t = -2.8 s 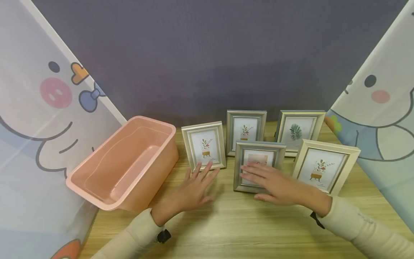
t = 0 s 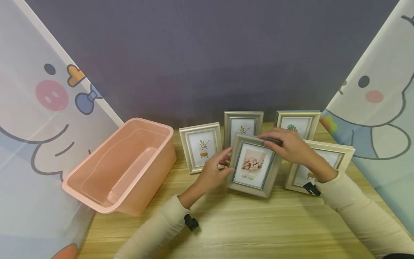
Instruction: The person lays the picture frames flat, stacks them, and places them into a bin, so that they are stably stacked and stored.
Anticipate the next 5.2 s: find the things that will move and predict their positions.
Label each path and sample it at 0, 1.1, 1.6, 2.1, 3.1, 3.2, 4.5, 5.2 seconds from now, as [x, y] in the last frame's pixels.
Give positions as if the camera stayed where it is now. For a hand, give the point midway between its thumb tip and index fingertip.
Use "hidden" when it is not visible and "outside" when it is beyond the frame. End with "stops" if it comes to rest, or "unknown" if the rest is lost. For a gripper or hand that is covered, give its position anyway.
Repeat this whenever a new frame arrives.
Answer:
silver picture frame with pink flower print: [254, 165] [229, 163] [226, 166] [227, 167] [232, 164] stops
left hand: [233, 160] [221, 147] [224, 152] [226, 154] [216, 153] [213, 152] [204, 147] [204, 147]
right hand: [264, 141] [256, 148] [252, 154] [253, 156] [259, 153] [261, 153] [266, 156] [266, 156]

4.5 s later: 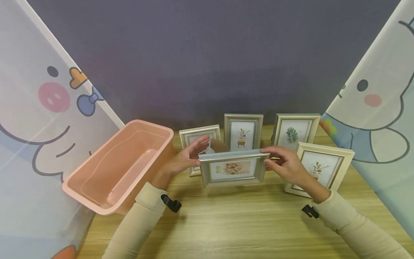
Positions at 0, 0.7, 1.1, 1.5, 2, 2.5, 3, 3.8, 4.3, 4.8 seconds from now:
silver picture frame with pink flower print: [234, 168] [234, 167] [235, 166] [235, 166] [233, 173] [232, 185] [232, 192] [232, 198] stops
left hand: [204, 149] [204, 149] [205, 152] [205, 157] [204, 158] [205, 167] [205, 174] [208, 183] stops
right hand: [265, 158] [265, 158] [266, 158] [265, 157] [259, 158] [254, 167] [252, 174] [251, 181] stops

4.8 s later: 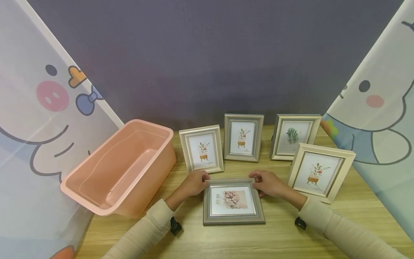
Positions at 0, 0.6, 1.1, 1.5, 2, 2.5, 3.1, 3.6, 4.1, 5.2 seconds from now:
cream picture frame with potted plant print: [318, 173] [318, 173] [318, 173] [318, 173] [318, 173] [318, 173] [317, 174] [317, 174] [317, 171] [296, 165]
left hand: [208, 185] [210, 181] [230, 176] [257, 177] [280, 178] [291, 169] [300, 166] [299, 164] [298, 162] [287, 148]
right hand: [252, 185] [255, 177] [263, 164] [282, 155] [329, 141] [332, 149] [329, 151] [329, 151] [330, 148] [319, 142]

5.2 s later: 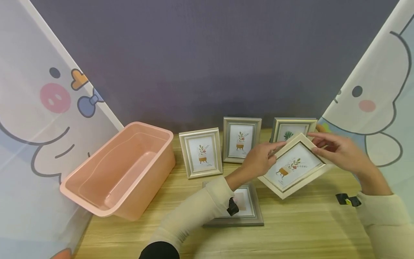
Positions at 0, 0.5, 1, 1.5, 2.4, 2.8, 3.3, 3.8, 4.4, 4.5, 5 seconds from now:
cream picture frame with potted plant print: [293, 166] [271, 165] [256, 160] [258, 161] [263, 160] [264, 162] [264, 163] [264, 163] [263, 162] stops
left hand: [284, 150] [273, 149] [265, 150] [262, 147] [240, 145] [239, 143] [240, 141] [240, 141] [238, 143] [237, 144] [237, 147]
right hand: [315, 144] [298, 149] [287, 152] [289, 153] [294, 153] [296, 156] [297, 156] [296, 155] stops

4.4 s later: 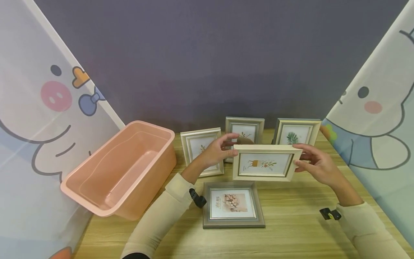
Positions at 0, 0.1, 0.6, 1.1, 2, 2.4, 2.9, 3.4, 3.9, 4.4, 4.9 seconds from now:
cream picture frame with potted plant print: [266, 163] [266, 163] [264, 162] [260, 164] [242, 180] [237, 188] [235, 196] [235, 198] stops
left hand: [240, 144] [239, 145] [239, 147] [235, 150] [217, 161] [212, 170] [210, 180] [209, 183] stops
right hand: [298, 156] [298, 156] [297, 156] [291, 156] [267, 165] [260, 171] [256, 178] [254, 180] stops

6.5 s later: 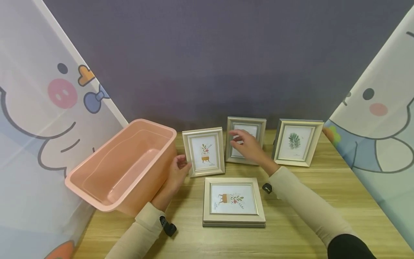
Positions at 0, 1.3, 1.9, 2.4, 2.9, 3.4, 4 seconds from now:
ivory and silver picture frame with potted plant print: [204, 152] [205, 152] [205, 149] [209, 147] [215, 146] [217, 146] [220, 147]
left hand: [186, 162] [187, 164] [187, 160] [189, 156] [193, 152] [196, 145] [200, 138]
right hand: [229, 138] [217, 133] [219, 130] [227, 129] [239, 133] [246, 141] [249, 150]

